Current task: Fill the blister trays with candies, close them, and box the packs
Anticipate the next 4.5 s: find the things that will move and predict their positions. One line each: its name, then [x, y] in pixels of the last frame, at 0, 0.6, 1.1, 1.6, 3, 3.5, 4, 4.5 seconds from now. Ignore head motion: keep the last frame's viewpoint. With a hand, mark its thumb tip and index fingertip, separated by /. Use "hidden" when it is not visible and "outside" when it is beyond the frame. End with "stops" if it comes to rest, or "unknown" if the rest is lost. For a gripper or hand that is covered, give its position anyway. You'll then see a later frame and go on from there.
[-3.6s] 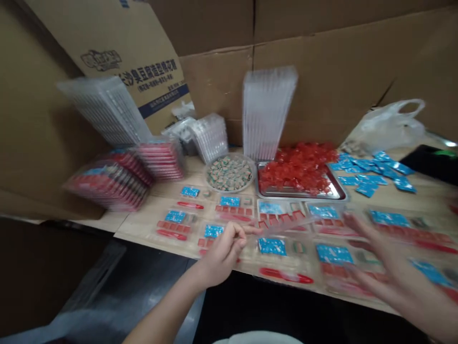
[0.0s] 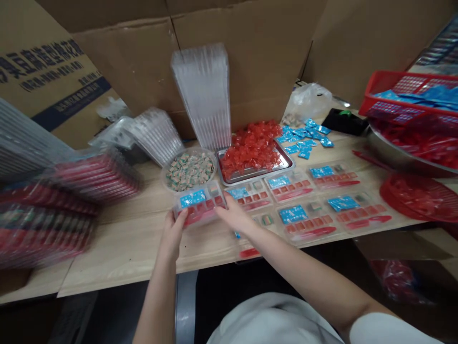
clear blister tray with candies: [200, 204] [165, 228] [158, 228] stops
clear insert with red candy cubes: [203, 208] [166, 231] [157, 231] stops
clear insert with red candy cubes: hidden hidden hidden [226, 217] [258, 232] [255, 227] [253, 224] [259, 219]
left hand: [184, 209]/[184, 205] [139, 231]/[135, 227] [172, 230]/[156, 217] [221, 229]/[205, 217] [252, 253]/[257, 245] [251, 251]/[256, 243] [248, 250]/[254, 241] [259, 217]/[258, 217]
right hand: [215, 209]/[210, 197] [199, 193]/[193, 190] [205, 171]/[205, 173] [249, 236]/[248, 231] [284, 215]/[275, 213] [272, 224]/[264, 223] [260, 170]/[258, 167] [267, 215]/[261, 199]

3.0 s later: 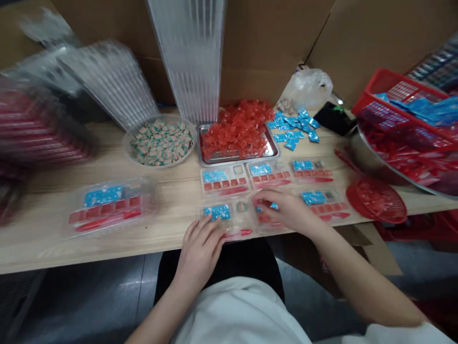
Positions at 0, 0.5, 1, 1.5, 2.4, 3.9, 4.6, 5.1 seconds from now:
clear insert with red candy cubes: [230, 218] [228, 213] [227, 210] [233, 206] [227, 210] [224, 214] [224, 210] [222, 214]
left hand: [220, 238]/[227, 231] [219, 237]/[226, 229] [216, 236]/[224, 227] [234, 203]/[232, 203] [222, 237]/[227, 233] [220, 237]/[226, 232] [215, 191]/[216, 188] [207, 221]/[208, 213]
right hand: [260, 203]/[251, 200] [246, 211]/[238, 209] [244, 153]/[243, 150] [242, 203]/[239, 185] [236, 157]/[234, 158] [224, 205]/[221, 199] [217, 192]/[219, 184] [220, 205]/[218, 203]

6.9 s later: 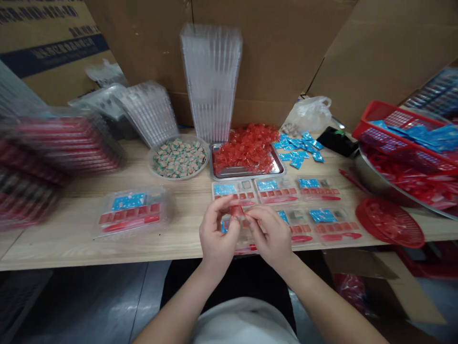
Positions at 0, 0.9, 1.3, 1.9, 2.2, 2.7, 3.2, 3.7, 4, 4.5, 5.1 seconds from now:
clear insert with red candy cubes: [241, 224] [245, 223] [249, 223] [242, 220] [238, 220] [237, 219] [237, 218] [240, 221] [232, 228] [235, 223] [238, 239]
left hand: [233, 217]/[231, 198] [243, 220]/[237, 197] [254, 223]/[261, 213] [223, 211]/[228, 205] [214, 210]/[219, 204] [216, 210]/[223, 205] [226, 187]/[226, 178] [235, 209]/[235, 207] [211, 249]/[214, 239] [213, 252]/[218, 252] [218, 234]/[206, 213]
right hand: [250, 220]/[246, 221] [262, 211]/[261, 217] [360, 211]/[356, 214] [285, 172]/[281, 172] [239, 160]/[236, 160] [234, 161]/[233, 162] [239, 170]/[237, 175] [240, 205]/[236, 199] [231, 218]/[225, 208] [274, 222]/[259, 208] [257, 226]/[255, 214]

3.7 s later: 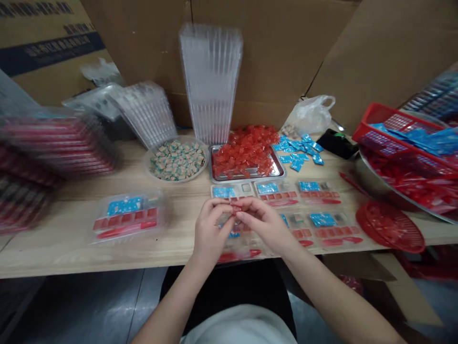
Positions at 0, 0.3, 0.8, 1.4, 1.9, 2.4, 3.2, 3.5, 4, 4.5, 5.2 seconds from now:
clear blister tray with candies: [238, 245] [238, 245] [238, 245] [238, 245] [230, 240] [224, 260] [231, 193] [226, 198] [288, 233] [272, 231] [334, 227]
clear insert with red candy cubes: [240, 226] [231, 232] [235, 228] [238, 244] [230, 246] [224, 267] [233, 198] [228, 203] [294, 240] [278, 238] [340, 233]
left hand: [235, 214]/[235, 212] [210, 254]/[213, 244] [212, 258]/[217, 258] [217, 239]/[205, 217] [208, 248]/[202, 233] [202, 279]/[193, 263] [223, 201]/[217, 200] [220, 206]/[211, 200] [292, 244]/[277, 230] [277, 244]/[258, 228] [338, 236]/[321, 227]
right hand: [240, 210]/[236, 204] [231, 222]/[224, 212] [274, 226]/[259, 212] [257, 231]/[255, 218] [258, 257]/[253, 240] [256, 271]/[254, 271] [251, 198]/[254, 199] [248, 197]/[251, 194] [316, 233]/[315, 226] [298, 232]/[298, 222] [365, 225]/[354, 225]

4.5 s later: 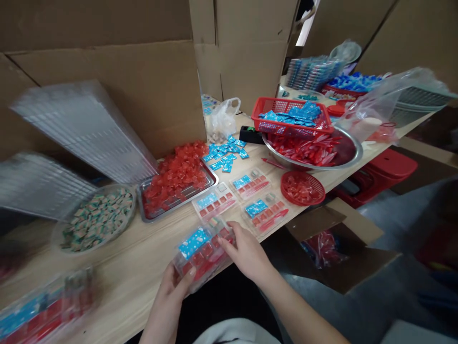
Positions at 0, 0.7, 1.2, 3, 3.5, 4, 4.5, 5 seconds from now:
clear blister tray with candies: [203, 249] [259, 214] [228, 205] [233, 194] outside outside outside outside
clear insert with red candy cubes: [207, 254] [261, 218] [230, 210] [234, 196] outside outside outside outside
left hand: [199, 265]/[192, 252] [255, 225]/[249, 219] unknown
right hand: [223, 239]/[228, 225] [275, 201]/[276, 202] [244, 195]/[241, 196] [235, 180]/[234, 191] [18, 244]/[31, 264] unknown

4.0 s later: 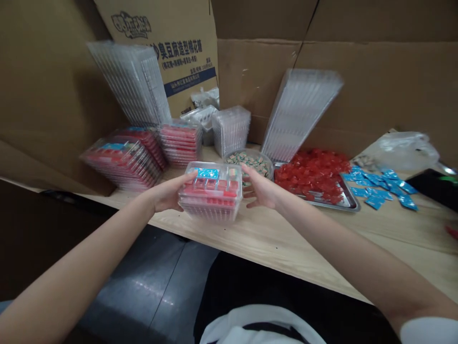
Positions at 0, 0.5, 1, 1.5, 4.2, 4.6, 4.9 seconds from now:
clear blister tray with candies: [213, 183] [214, 183] [214, 186] [201, 200] [199, 194] [191, 207] [177, 219]
clear insert with red candy cubes: [211, 185] [213, 186] [212, 185] [196, 198] [190, 189] [183, 200] [169, 215]
left hand: [195, 172]/[203, 187] [153, 206]/[170, 206] [172, 211]/[189, 207] [165, 215]/[186, 201] [157, 210]/[179, 206] [174, 233]/[189, 233] [161, 249]/[180, 247]

